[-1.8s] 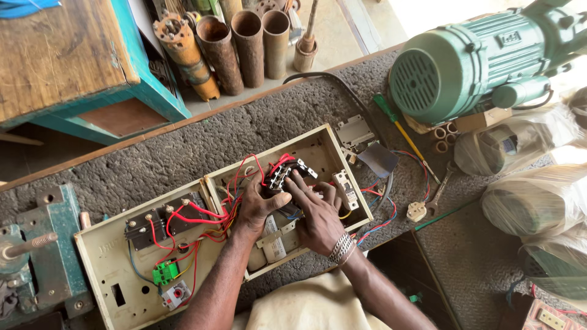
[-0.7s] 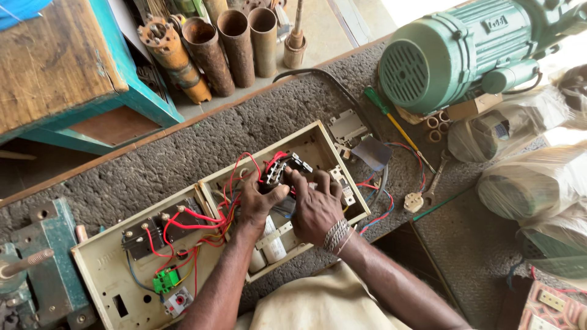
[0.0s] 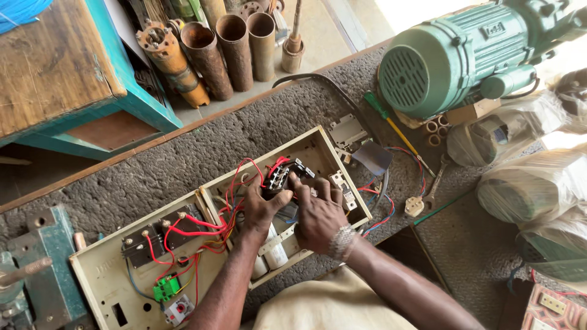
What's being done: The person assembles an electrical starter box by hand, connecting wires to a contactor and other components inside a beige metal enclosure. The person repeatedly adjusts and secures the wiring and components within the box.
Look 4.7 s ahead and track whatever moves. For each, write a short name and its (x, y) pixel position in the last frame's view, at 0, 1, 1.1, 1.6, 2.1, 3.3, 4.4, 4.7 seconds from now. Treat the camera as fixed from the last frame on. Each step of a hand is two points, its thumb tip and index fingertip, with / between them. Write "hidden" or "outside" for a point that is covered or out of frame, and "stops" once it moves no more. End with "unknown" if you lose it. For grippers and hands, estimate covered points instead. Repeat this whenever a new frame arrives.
black contactor with red wires: (283, 178) (283, 179) (284, 179) (281, 179) (279, 188) (294, 192) stops
left hand: (289, 192)/(281, 172) (289, 193)/(285, 176) (289, 192)/(279, 169) (287, 195)/(282, 175) (291, 202)/(281, 178) (302, 204)/(292, 175) (296, 199)/(288, 174) (297, 203)/(289, 174)
right hand: (304, 221)/(296, 169) (300, 219)/(293, 184) (301, 227)/(298, 186) (313, 208)/(301, 172) (299, 186)/(293, 171) (336, 193)/(304, 199) (338, 194)/(301, 192) (341, 206)/(299, 201)

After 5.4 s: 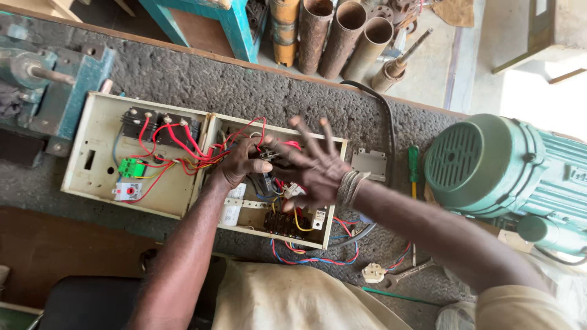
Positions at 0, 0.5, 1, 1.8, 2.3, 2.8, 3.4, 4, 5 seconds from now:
left hand: (267, 169)/(281, 151) (262, 171)/(281, 144) (268, 167)/(282, 146) (265, 167)/(280, 144) (262, 167)/(281, 139) (265, 168)/(278, 137) (267, 168)/(281, 136) (268, 167)/(281, 148) (265, 165)/(277, 140)
right hand: (293, 212)/(280, 180) (290, 209)/(276, 177) (297, 187)/(285, 163) (291, 180)/(277, 171) (298, 196)/(267, 172) (298, 197)/(272, 169) (294, 207)/(272, 170) (305, 204)/(278, 161) (280, 212)/(273, 169)

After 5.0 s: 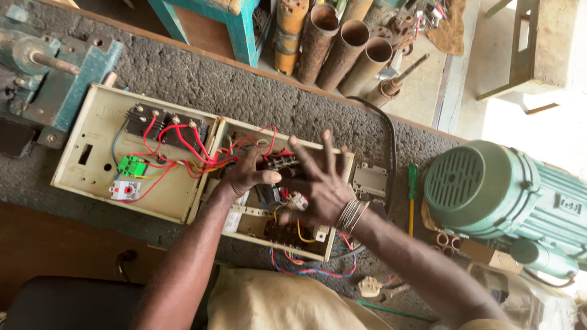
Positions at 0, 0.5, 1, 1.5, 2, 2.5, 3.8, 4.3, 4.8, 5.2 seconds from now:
black contactor with red wires: (283, 171) (279, 173) (283, 176) (282, 173) (279, 162) (289, 159) (286, 169) (285, 168) (276, 166) (279, 167)
white circuit breaker: (322, 233) (322, 233) (322, 233) (323, 221) (324, 210) (329, 231) (324, 212) (321, 217) stops
left hand: (274, 177)/(284, 152) (272, 182)/(282, 158) (268, 182)/(278, 154) (270, 183)/(281, 157) (272, 176)/(280, 146) (288, 175)/(287, 139) (279, 182)/(283, 154) (273, 183)/(284, 156) (270, 183)/(282, 158) (273, 186)/(285, 159)
right hand: (286, 224)/(281, 181) (298, 192)/(290, 180) (320, 182)/(317, 169) (299, 213)/(304, 203) (335, 218)/(339, 214) (336, 237)/(344, 232) (333, 217)/(343, 209) (290, 183)/(301, 168) (272, 187)/(292, 171) (256, 191)/(294, 170)

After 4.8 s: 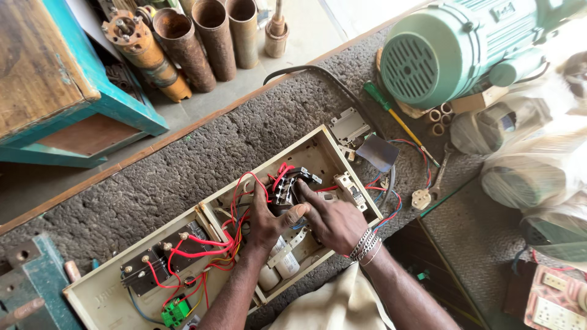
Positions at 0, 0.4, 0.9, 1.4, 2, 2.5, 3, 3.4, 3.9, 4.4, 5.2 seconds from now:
right hand: (304, 209)/(302, 181) (300, 226)/(303, 179) (306, 258)/(295, 181) (306, 265)/(302, 183) (296, 252)/(311, 175) (295, 244)/(306, 176) (291, 253)/(302, 177) (294, 245)/(304, 178) (296, 247)/(303, 172) (310, 250)/(306, 176) (325, 237)/(301, 181)

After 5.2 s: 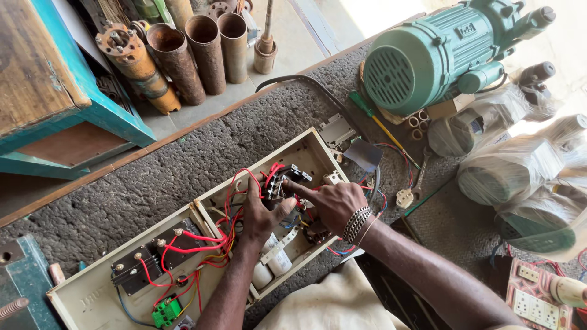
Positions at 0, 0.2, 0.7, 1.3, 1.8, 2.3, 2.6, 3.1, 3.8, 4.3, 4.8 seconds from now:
right hand: (313, 235)/(289, 182) (311, 235)/(292, 173) (304, 245)/(286, 178) (314, 212)/(285, 180) (309, 220)/(281, 182) (316, 230)/(280, 183) (312, 232)/(296, 174) (307, 215)/(284, 180) (294, 202)/(284, 186) (303, 185)/(304, 175) (300, 204)/(284, 180)

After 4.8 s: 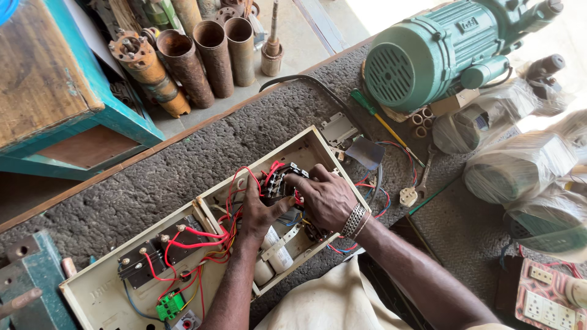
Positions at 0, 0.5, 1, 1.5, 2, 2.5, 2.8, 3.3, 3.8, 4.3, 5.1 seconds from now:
right hand: (302, 204)/(287, 179) (313, 213)/(294, 175) (312, 217)/(301, 166) (313, 222)/(296, 172) (312, 219)/(300, 164) (311, 228)/(291, 175) (310, 221)/(296, 168) (310, 219)/(283, 180) (314, 225)/(286, 182) (293, 249)/(295, 164) (291, 250)/(294, 167)

